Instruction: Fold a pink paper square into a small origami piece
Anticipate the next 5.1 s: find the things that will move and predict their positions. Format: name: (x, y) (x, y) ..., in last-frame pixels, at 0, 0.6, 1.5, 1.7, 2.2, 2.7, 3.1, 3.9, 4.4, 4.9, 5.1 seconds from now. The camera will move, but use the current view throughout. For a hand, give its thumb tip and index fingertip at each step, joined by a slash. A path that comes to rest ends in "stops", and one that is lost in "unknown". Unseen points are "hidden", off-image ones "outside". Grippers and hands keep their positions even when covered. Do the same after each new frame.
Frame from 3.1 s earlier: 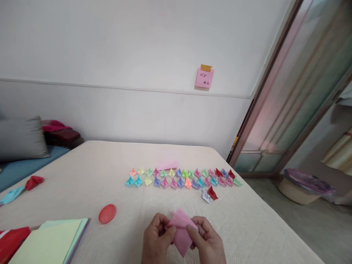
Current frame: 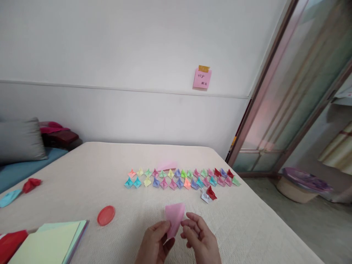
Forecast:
pink origami paper square: (175, 219) (177, 215) (172, 215) (173, 215) (177, 221) (178, 222) (176, 219) (175, 216) (171, 217) (169, 214) (173, 213)
left hand: (172, 219)/(171, 226) (172, 217)/(168, 211) (167, 217)/(163, 215) (169, 218)/(167, 214) (177, 225)/(178, 218) (176, 223)/(170, 230) (171, 221)/(167, 223) (169, 217)/(166, 215) (167, 217)/(166, 219) (168, 218)/(169, 218) (171, 220)/(173, 228)
right hand: (185, 224)/(186, 216) (187, 222)/(187, 217) (186, 225)/(187, 224) (185, 225)/(186, 224) (190, 226)/(188, 215) (183, 230)/(183, 219) (183, 231)/(185, 223) (181, 234)/(180, 216) (185, 227)/(185, 216) (184, 229)/(182, 225) (186, 224)/(186, 232)

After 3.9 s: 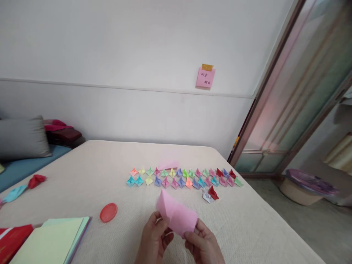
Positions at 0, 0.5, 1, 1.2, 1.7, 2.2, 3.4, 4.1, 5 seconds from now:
pink origami paper square: (177, 215) (173, 216) (171, 213) (175, 212) (181, 224) (183, 225) (185, 227) (184, 229) (184, 234)
left hand: (171, 215)/(168, 214) (169, 215)/(168, 217) (170, 217)/(171, 217) (173, 219)/(175, 226) (178, 226)/(177, 224) (180, 227)/(181, 242) (180, 227)/(182, 219) (181, 227)/(188, 225) (184, 231)/(186, 230)
right hand: (183, 233)/(182, 215) (187, 226)/(187, 215) (186, 228)/(184, 224) (188, 223)/(188, 231) (182, 232)/(181, 227) (181, 229)/(181, 223) (198, 233)/(194, 228) (192, 234)/(188, 229) (185, 230)/(184, 240)

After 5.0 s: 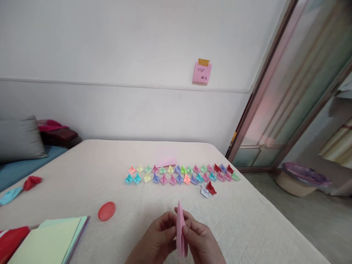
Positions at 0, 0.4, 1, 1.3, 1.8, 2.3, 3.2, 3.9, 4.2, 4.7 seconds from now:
pink origami paper square: (181, 230) (179, 222) (181, 228) (180, 228) (176, 224) (178, 233) (178, 226) (180, 225) (180, 224) (178, 221)
left hand: (181, 226)/(183, 226) (171, 218)/(172, 213) (172, 224)/(173, 217) (174, 227)/(169, 228) (170, 230)/(171, 213) (172, 239)/(177, 228) (177, 230)/(178, 228) (171, 224)/(176, 220) (165, 226)/(173, 231) (174, 229)/(170, 220)
right hand: (182, 225)/(181, 235) (191, 215)/(188, 223) (193, 214)/(193, 224) (187, 218)/(189, 228) (181, 232)/(182, 237) (183, 229)/(190, 238) (184, 232)/(187, 228) (188, 221)/(186, 222) (191, 226)/(188, 230) (191, 229)/(186, 235)

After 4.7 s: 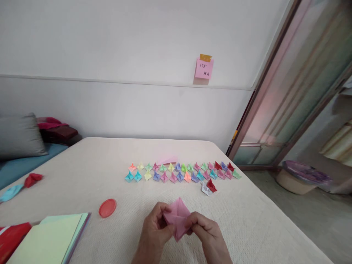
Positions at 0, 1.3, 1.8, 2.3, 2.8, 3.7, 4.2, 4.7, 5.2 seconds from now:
pink origami paper square: (179, 219) (180, 218) (182, 218) (187, 222) (185, 222) (181, 225) (183, 224) (178, 219) (174, 214)
left hand: (175, 226)/(171, 217) (175, 227)/(177, 221) (174, 228)/(179, 223) (178, 234)/(183, 223) (177, 215)/(177, 229) (179, 222)/(173, 230) (183, 226)/(180, 229) (176, 215)/(175, 219) (169, 208)/(164, 204)
right hand: (192, 226)/(187, 232) (193, 219)/(191, 222) (189, 216)/(194, 215) (184, 221)/(188, 216) (184, 222)/(187, 219) (179, 224)/(184, 222) (183, 222)/(188, 220) (182, 220)/(185, 221) (190, 213)/(187, 210)

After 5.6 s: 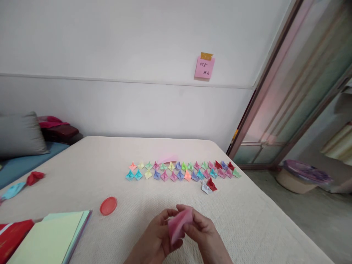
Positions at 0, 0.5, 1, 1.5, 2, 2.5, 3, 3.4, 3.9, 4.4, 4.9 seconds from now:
pink origami paper square: (179, 224) (179, 225) (181, 227) (176, 222) (177, 220) (179, 223) (181, 229) (182, 230) (178, 232) (181, 237) (180, 234)
left hand: (181, 226)/(181, 214) (177, 221)/(177, 229) (170, 225)/(179, 225) (172, 215)/(171, 211) (170, 214)/(170, 212) (172, 214)/(173, 215) (178, 221)/(178, 226) (179, 221)/(179, 223) (172, 217)/(173, 227) (179, 223)/(176, 231) (170, 211)/(178, 223)
right hand: (183, 222)/(178, 215) (180, 221)/(183, 227) (192, 224)/(189, 229) (190, 231)/(185, 231) (188, 217)/(185, 223) (189, 220)/(186, 217) (180, 222)/(181, 232) (182, 222)/(185, 232) (178, 225)/(180, 235) (180, 227)/(184, 239) (181, 226)/(185, 237)

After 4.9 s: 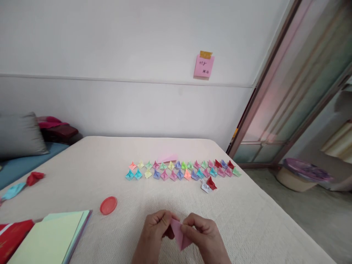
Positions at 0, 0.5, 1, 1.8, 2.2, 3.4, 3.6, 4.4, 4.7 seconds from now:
pink origami paper square: (179, 233) (178, 219) (178, 219) (175, 215) (177, 214) (177, 216) (179, 216) (180, 219) (180, 219)
left hand: (170, 210)/(178, 222) (180, 219)/(179, 218) (179, 219)/(178, 218) (175, 214)/(175, 220) (177, 217)/(176, 218) (172, 216)/(174, 213) (172, 216)/(173, 215) (173, 220)/(177, 222) (172, 220)/(176, 222)
right hand: (180, 225)/(185, 236) (183, 221)/(184, 218) (184, 219)/(186, 223) (188, 219)/(185, 215) (190, 220)/(187, 216) (186, 219)/(185, 225) (188, 221)/(184, 219) (189, 220)/(187, 221) (188, 221)/(188, 225)

